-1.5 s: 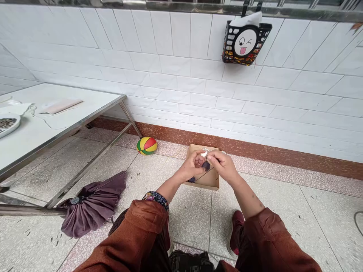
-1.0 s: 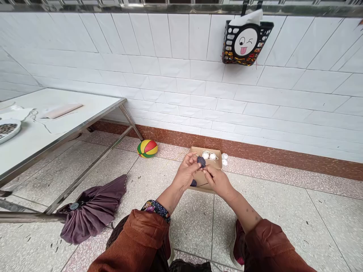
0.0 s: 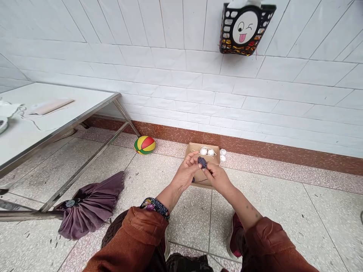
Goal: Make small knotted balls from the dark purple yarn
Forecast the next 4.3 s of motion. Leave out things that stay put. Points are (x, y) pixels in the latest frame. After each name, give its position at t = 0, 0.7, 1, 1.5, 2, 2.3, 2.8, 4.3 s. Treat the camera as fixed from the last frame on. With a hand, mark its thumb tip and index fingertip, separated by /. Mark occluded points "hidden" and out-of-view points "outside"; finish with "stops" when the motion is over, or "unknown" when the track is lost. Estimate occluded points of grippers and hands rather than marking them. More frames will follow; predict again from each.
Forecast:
small dark purple yarn ball: (202, 162) (209, 172) (202, 163) (205, 174) (199, 163) (199, 164) (205, 169) (199, 164)
left hand: (202, 165)/(199, 152) (210, 176)/(208, 159) (203, 166)/(198, 152) (207, 178)/(204, 160) (200, 165)/(197, 153) (203, 168)/(198, 155) (206, 172)/(206, 159) (200, 164)/(202, 163)
right hand: (204, 169)/(202, 171) (211, 162)/(209, 165) (203, 170)/(202, 173) (209, 164)/(207, 167) (201, 172)/(201, 176) (203, 172)/(201, 174) (208, 165)/(206, 168) (203, 173)/(203, 175)

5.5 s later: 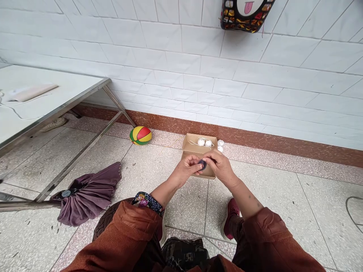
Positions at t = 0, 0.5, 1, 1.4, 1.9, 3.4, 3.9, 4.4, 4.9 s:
small dark purple yarn ball: (202, 164) (201, 161) (200, 160) (194, 155) (203, 160) (201, 161) (201, 155) (203, 164) (197, 154)
left hand: (204, 166)/(201, 163) (202, 164)/(200, 159) (200, 163)/(198, 157) (196, 159)/(190, 153) (203, 165)/(199, 159) (203, 166)/(199, 160) (204, 161)/(198, 155) (205, 169)/(200, 163) (199, 158)/(194, 153)
right hand: (205, 158)/(202, 161) (205, 157)/(204, 161) (203, 162)/(200, 164) (197, 170)/(197, 174) (204, 159)/(201, 161) (209, 158)/(206, 160) (201, 163)/(198, 166) (210, 157)/(208, 160) (199, 165)/(196, 167)

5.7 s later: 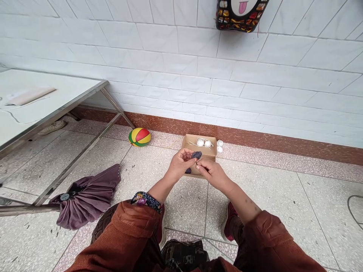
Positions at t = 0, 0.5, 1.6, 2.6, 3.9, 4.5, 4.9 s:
small dark purple yarn ball: (197, 156) (200, 159) (194, 158) (195, 162) (194, 160) (198, 168) (195, 158)
left hand: (198, 160)/(194, 154) (199, 164)/(196, 158) (196, 162)/(193, 156) (200, 170)/(197, 162) (192, 161)/(191, 158) (197, 168)/(194, 165) (194, 157)/(192, 155)
right hand: (198, 166)/(197, 169) (202, 160)/(201, 165) (196, 169)/(195, 171) (199, 167)/(197, 170) (198, 162)/(196, 163) (200, 159)/(198, 162) (196, 169)/(193, 170)

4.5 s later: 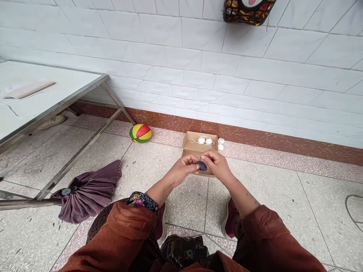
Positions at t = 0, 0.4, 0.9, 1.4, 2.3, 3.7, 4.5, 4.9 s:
small dark purple yarn ball: (201, 165) (198, 155) (202, 163) (195, 156) (199, 157) (203, 165) (201, 159) (198, 158)
left hand: (200, 166)/(197, 162) (197, 155)/(195, 152) (200, 162)/(199, 160) (196, 156)/(194, 154) (198, 160)/(197, 154) (203, 170)/(200, 163) (200, 163)/(198, 157) (201, 162)/(196, 156)
right hand: (203, 157)/(201, 160) (199, 167)/(196, 167) (204, 157)/(202, 161) (197, 166)/(195, 168) (203, 161)/(201, 163) (206, 159)/(206, 163) (204, 159)/(203, 163) (201, 169)/(198, 171)

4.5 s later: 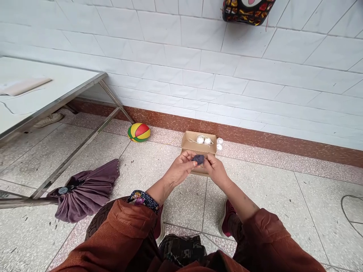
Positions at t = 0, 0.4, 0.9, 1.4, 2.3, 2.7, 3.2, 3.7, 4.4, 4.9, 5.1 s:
small dark purple yarn ball: (199, 159) (196, 158) (195, 155) (196, 163) (198, 174) (191, 163) (193, 169) (191, 183) (190, 171) (196, 177) (197, 177)
left hand: (198, 163)/(195, 157) (199, 162)/(194, 156) (196, 159)/(195, 151) (198, 169)/(198, 161) (197, 180)/(196, 167) (193, 169)/(190, 161) (192, 177)/(193, 164) (193, 189)/(193, 173) (192, 179)/(190, 169) (196, 187)/(195, 168) (196, 187)/(196, 169)
right hand: (202, 159)/(200, 163) (198, 169)/(196, 171) (199, 165)/(197, 168) (202, 162)/(199, 165) (202, 163)/(201, 167) (191, 175)/(190, 177) (197, 173)/(195, 176) (194, 181)/(191, 180) (194, 184)/(192, 185) (195, 169)/(194, 171) (198, 169)/(196, 173)

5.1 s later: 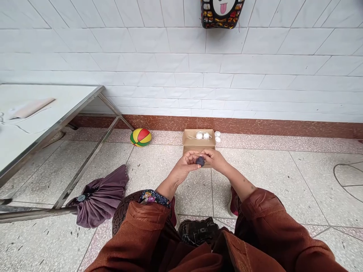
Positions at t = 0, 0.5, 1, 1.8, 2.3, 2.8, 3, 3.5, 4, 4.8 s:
small dark purple yarn ball: (200, 161) (196, 161) (192, 154) (197, 158) (195, 161) (195, 157) (191, 156) (197, 159) (194, 157) (192, 154)
left hand: (201, 167)/(199, 154) (200, 167)/(195, 156) (195, 159)/(189, 150) (198, 165)/(194, 151) (198, 167)/(196, 159) (197, 163)/(194, 154) (195, 161)/(192, 154) (198, 165)/(197, 152) (198, 164)/(196, 157) (196, 159)/(193, 154)
right hand: (200, 155)/(200, 159) (199, 165)/(198, 166) (198, 163)/(197, 165) (201, 160)/(200, 163) (199, 164)/(198, 166) (199, 161)/(199, 165) (195, 166)/(195, 168) (200, 154)/(199, 158) (197, 161)/(197, 163) (196, 165)/(196, 168)

